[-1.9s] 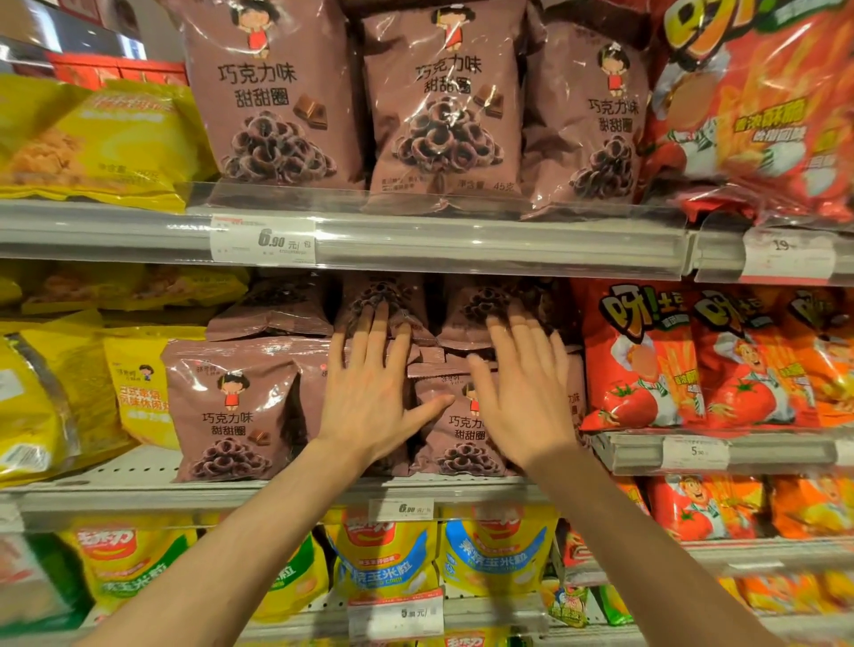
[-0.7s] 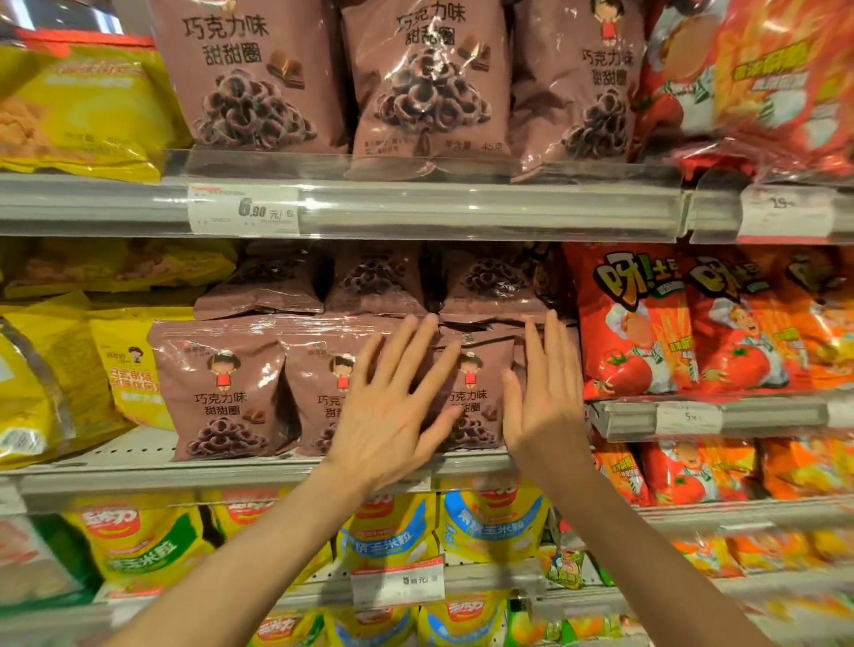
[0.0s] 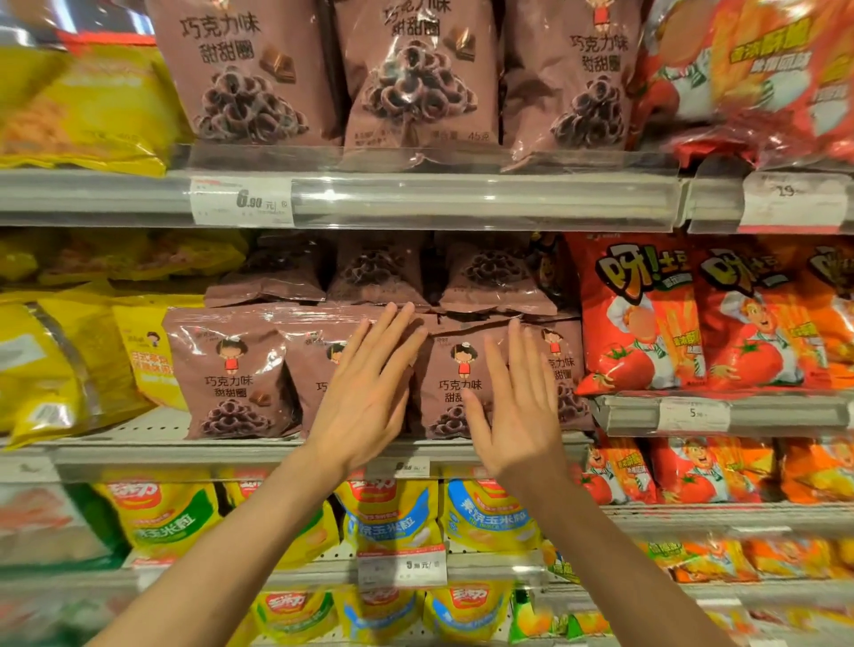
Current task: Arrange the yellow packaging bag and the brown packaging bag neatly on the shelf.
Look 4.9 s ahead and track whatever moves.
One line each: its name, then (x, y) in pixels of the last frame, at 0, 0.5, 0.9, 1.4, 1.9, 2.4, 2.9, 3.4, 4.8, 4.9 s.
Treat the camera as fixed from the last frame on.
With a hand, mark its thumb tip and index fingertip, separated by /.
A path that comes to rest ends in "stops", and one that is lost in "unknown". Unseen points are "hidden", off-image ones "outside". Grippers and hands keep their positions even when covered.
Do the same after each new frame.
left hand: (401, 377)/(417, 323) (311, 409)/(313, 355) (351, 400)/(346, 339) (292, 394)/(297, 343) (258, 388)/(235, 325) (212, 390)/(208, 337) (237, 407)/(240, 359) (255, 422)/(259, 370) outside outside
right hand: (473, 386)/(497, 334) (439, 393)/(468, 350) (420, 393)/(439, 336) (373, 388)/(402, 339) (315, 390)/(340, 323) (303, 393)/(340, 333) (324, 396)/(341, 344) (332, 418)/(359, 366) outside/(56, 313) (11, 344)/(54, 312)

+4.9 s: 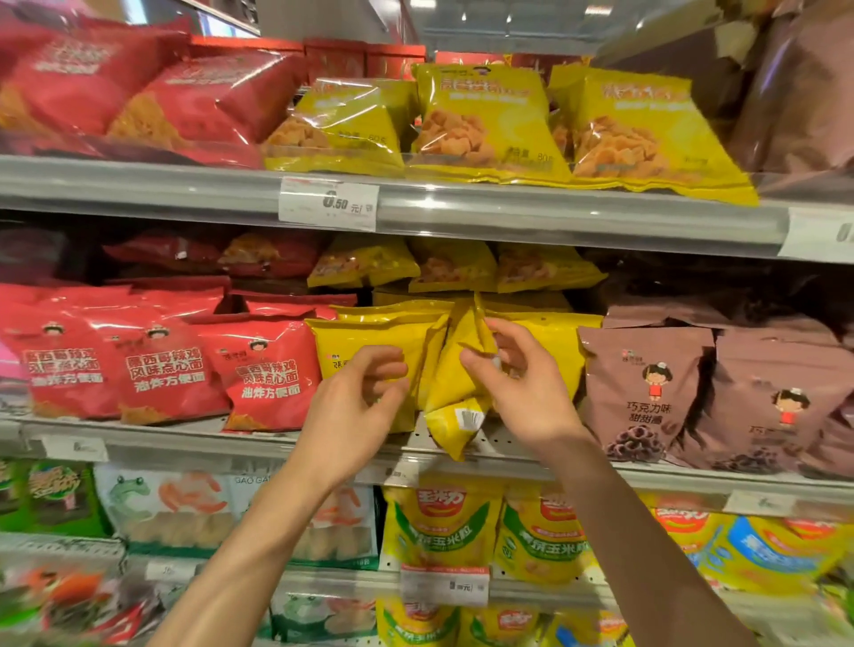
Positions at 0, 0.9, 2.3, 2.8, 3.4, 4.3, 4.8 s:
yellow snack bag: (460, 374) (495, 380) (510, 377) stops
left hand: (402, 377)/(401, 353) (488, 379)/(464, 342) (425, 355)/(412, 301) (426, 356)/(413, 301) (410, 377)/(408, 331) (380, 497)/(368, 441) (196, 491)/(206, 445)
right hand: (462, 354)/(478, 323) (510, 381)/(535, 369) (459, 396)/(507, 327) (465, 377)/(508, 323) (476, 373)/(509, 323) (447, 509)/(469, 454) (304, 495)/(332, 474)

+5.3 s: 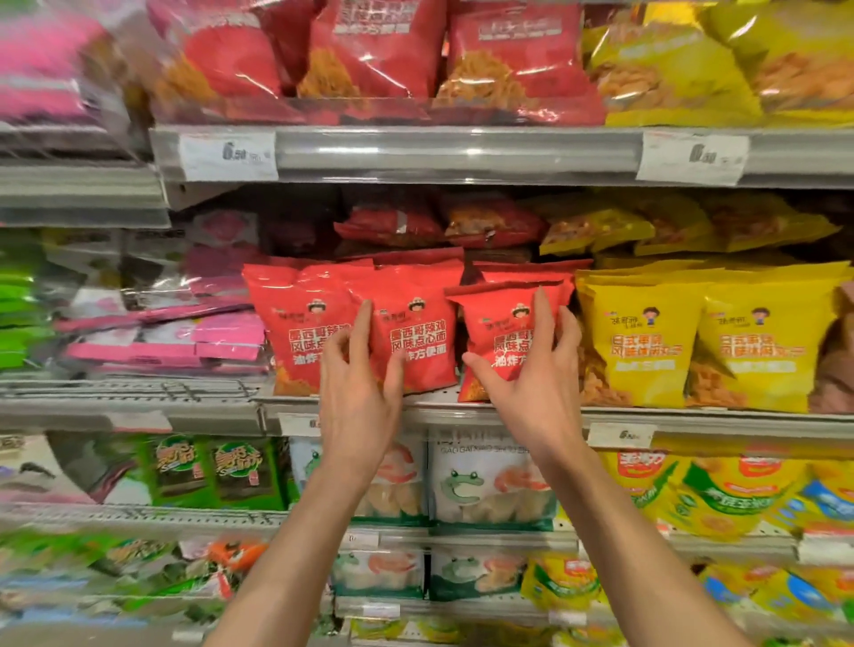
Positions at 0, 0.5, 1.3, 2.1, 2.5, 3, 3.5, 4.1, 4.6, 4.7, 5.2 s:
left hand: (400, 353)/(361, 303) (412, 339)/(388, 284) (423, 332)/(414, 280) (427, 363)/(420, 319) (496, 423)/(486, 378) (756, 310)/(728, 248) (768, 86)/(716, 47) (813, 50)/(755, 27) outside/(801, 60) (853, 65)/(798, 60) outside
right hand: (470, 351)/(546, 291) (498, 339)/(560, 295) (486, 332)/(525, 276) (506, 361)/(542, 304) (568, 424)/(573, 383) (824, 318)/(791, 287) outside outside outside outside outside

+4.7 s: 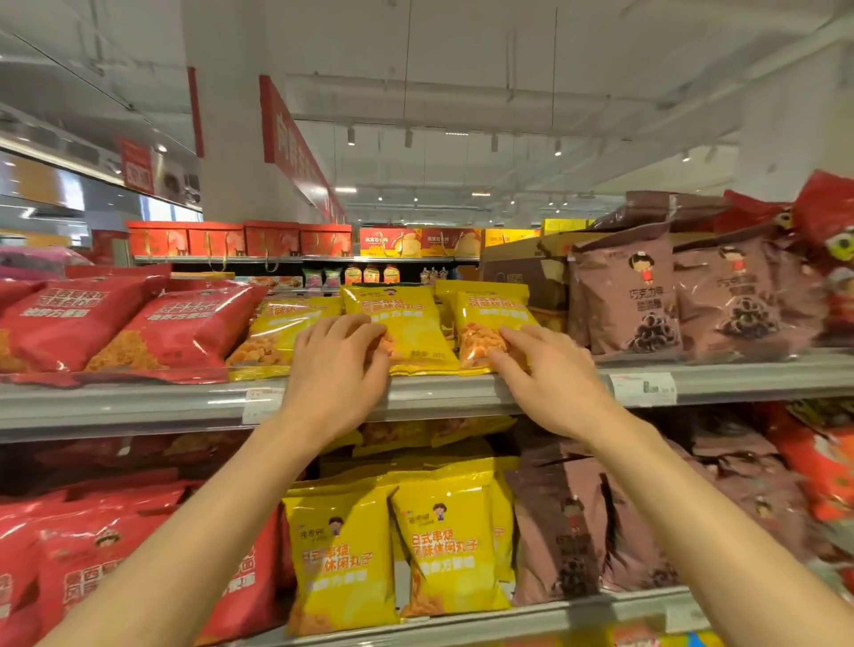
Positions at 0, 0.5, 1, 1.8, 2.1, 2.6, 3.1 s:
left hand: (381, 346)/(381, 331) (607, 314)/(579, 267) (673, 298)/(632, 246) (655, 293)/(629, 249) (738, 312)/(717, 272) (736, 316)/(720, 268) (742, 331)/(712, 292)
right hand: (493, 350)/(500, 326) (691, 314)/(702, 285) (712, 318)/(735, 261) (752, 295)/(766, 247) (799, 313)/(807, 277) (785, 321)/(804, 274) (796, 327)/(815, 283)

